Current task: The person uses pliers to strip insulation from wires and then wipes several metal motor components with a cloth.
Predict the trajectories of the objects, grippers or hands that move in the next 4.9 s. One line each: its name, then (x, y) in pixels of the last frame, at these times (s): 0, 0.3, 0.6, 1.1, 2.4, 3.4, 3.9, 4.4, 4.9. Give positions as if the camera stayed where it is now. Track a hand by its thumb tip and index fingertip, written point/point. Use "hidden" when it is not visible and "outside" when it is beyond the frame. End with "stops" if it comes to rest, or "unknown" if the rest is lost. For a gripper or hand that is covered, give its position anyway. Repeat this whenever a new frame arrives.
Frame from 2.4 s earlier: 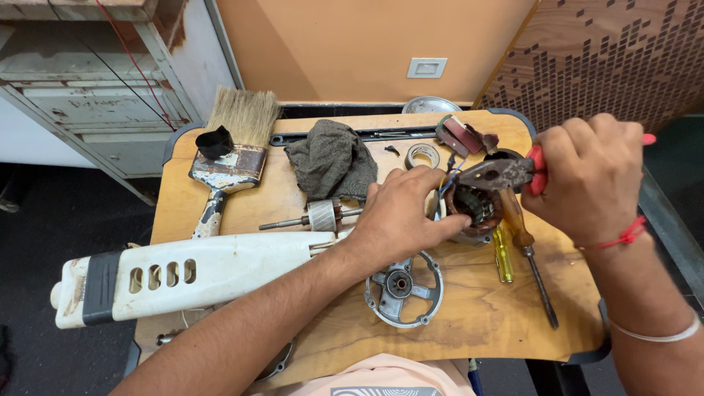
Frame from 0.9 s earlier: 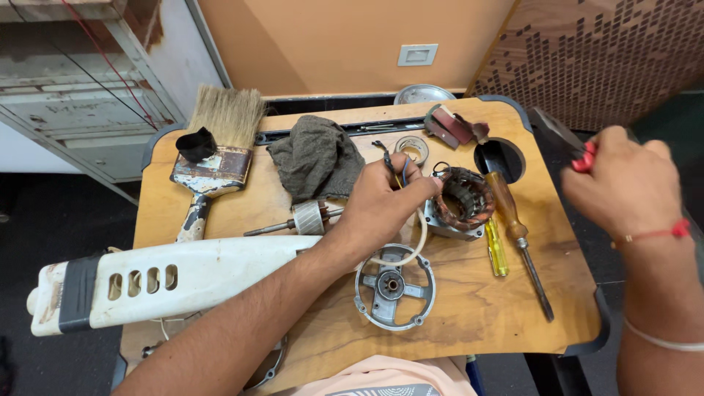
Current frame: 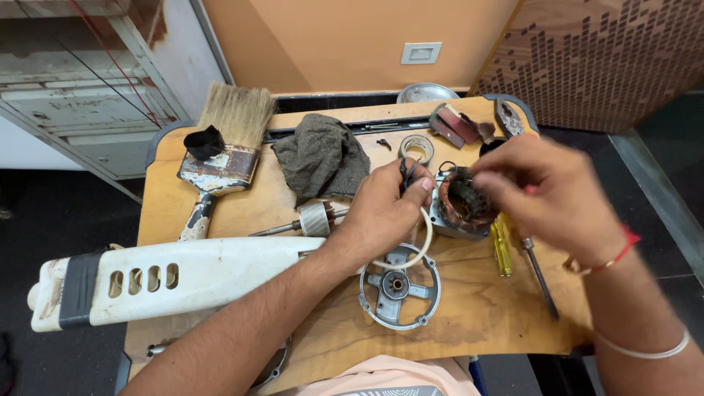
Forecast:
left hand: (426, 183)/(426, 191) (431, 189)/(432, 188) (431, 189)/(431, 187) (426, 185)/(422, 187) (437, 194)/(432, 185) (444, 196)/(442, 186) (442, 198)/(443, 188) (436, 183)/(434, 175) (437, 190)/(437, 178)
right hand: (485, 182)/(485, 168) (449, 208)/(444, 191) (445, 204)/(446, 192) (468, 190)/(474, 182) (443, 195)/(452, 190) (449, 199)/(430, 192) (448, 199)/(420, 195) (453, 203)/(455, 198) (438, 208)/(426, 181)

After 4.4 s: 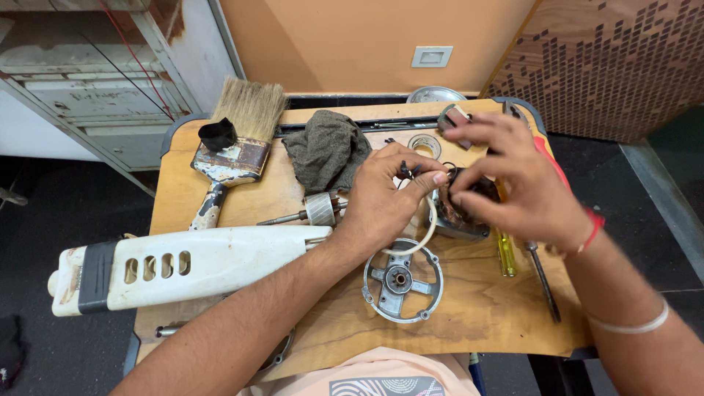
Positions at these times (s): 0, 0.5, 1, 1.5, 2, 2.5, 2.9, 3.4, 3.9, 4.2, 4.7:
left hand: (444, 179)/(442, 171) (445, 186)/(446, 174) (442, 182)/(441, 175) (433, 175)/(427, 172) (434, 179)/(433, 176) (437, 179)/(436, 175) (439, 184)/(431, 178) (438, 188)/(434, 183) (441, 190)/(439, 185) stops
right hand: (460, 199)/(462, 194) (445, 203)/(434, 176) (450, 201)/(455, 194) (468, 177)/(469, 180) (452, 199)/(447, 179) (451, 193)/(456, 187) (450, 192)/(454, 187) (475, 190)/(477, 177) (456, 199)/(460, 184) (450, 204)/(458, 185) (461, 195)/(462, 178)

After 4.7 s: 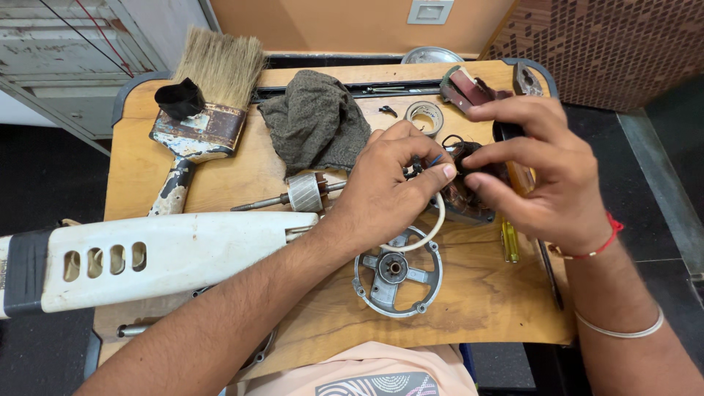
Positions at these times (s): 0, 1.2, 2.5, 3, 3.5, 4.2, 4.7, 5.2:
right hand: (470, 181)/(474, 161) (456, 186)/(469, 164) (467, 172)/(475, 157) (455, 178)/(464, 163) (454, 169)/(459, 156) (462, 187)/(452, 166) (463, 193)/(452, 171) (469, 190)/(458, 174)

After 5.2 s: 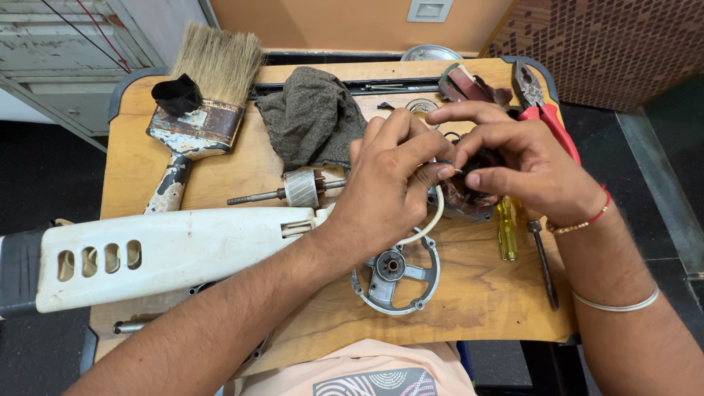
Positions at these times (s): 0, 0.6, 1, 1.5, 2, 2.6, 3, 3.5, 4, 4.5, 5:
left hand: (444, 174)/(449, 165) (441, 171)/(447, 161) (432, 156)/(431, 155) (437, 162)/(439, 155) (435, 169)/(436, 160) (438, 171)/(434, 158) (439, 169)/(435, 158) (442, 175)/(441, 162) (440, 174)/(440, 159) (437, 171)/(435, 158) (435, 164)/(434, 156)
right hand: (469, 188)/(458, 172) (464, 165)/(460, 164) (479, 152)/(477, 147) (463, 170)/(466, 161) (477, 166)/(481, 159) (478, 174)/(480, 166) (488, 165)/(480, 145) (462, 177)/(461, 171) (485, 160)/(477, 149) (481, 171)/(481, 165) (459, 175)/(459, 160)

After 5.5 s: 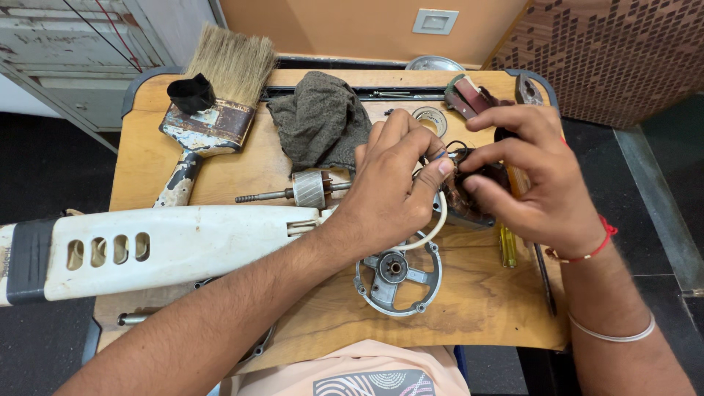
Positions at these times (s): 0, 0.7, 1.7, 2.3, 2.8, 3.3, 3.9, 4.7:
copper-wound motor stator: (474, 189) (474, 189) (474, 189) (474, 189) (468, 195) (475, 191) (484, 190) (491, 173)
left hand: (444, 168)/(441, 159) (435, 163)/(427, 159) (435, 167)/(415, 169) (424, 155)/(404, 165) (426, 171)/(406, 166) (432, 174)/(436, 150) (422, 162)/(425, 162) (416, 185)/(394, 174)
right hand: (470, 185)/(473, 169) (451, 192)/(456, 175) (454, 190)/(454, 174) (486, 178)/(484, 165) (476, 181)/(463, 180) (477, 188)/(472, 180) (490, 160)/(496, 145) (477, 211)/(489, 131)

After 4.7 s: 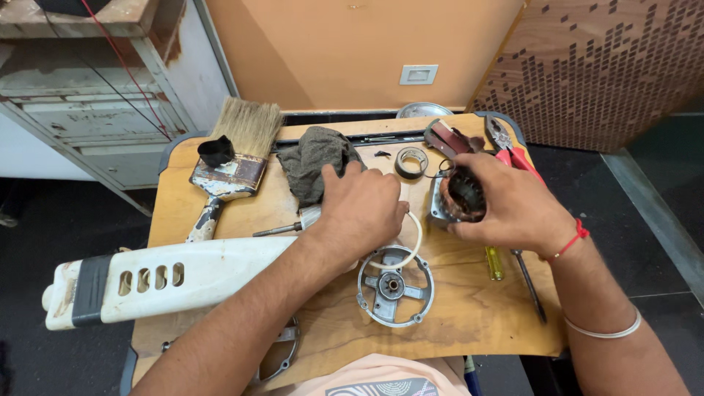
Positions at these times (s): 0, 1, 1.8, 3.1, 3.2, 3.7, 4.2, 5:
red-handled pliers: (510, 155) (510, 155) (510, 155) (529, 152) (551, 147) (523, 197) (499, 192) (520, 193)
white-sleeved wire bundle: (419, 231) (431, 233) (413, 222) (419, 232) (418, 230) (421, 229) (424, 241) (427, 244)
white plastic fan column: (188, 276) (188, 276) (190, 302) (195, 288) stops
left hand: (403, 210)/(384, 202) (393, 227)/(373, 229) (426, 228)/(400, 242) (430, 239)/(419, 234) (427, 235)/(417, 235) (430, 235)/(414, 241) (431, 251)/(404, 257) (431, 244)/(413, 252)
right hand: (457, 229)/(459, 161) (443, 242)/(455, 241) (455, 230)/(464, 221) (561, 169)/(530, 171) (575, 176)/(542, 161) (550, 204)/(534, 155) (543, 184)/(511, 141) (540, 185)/(544, 147)

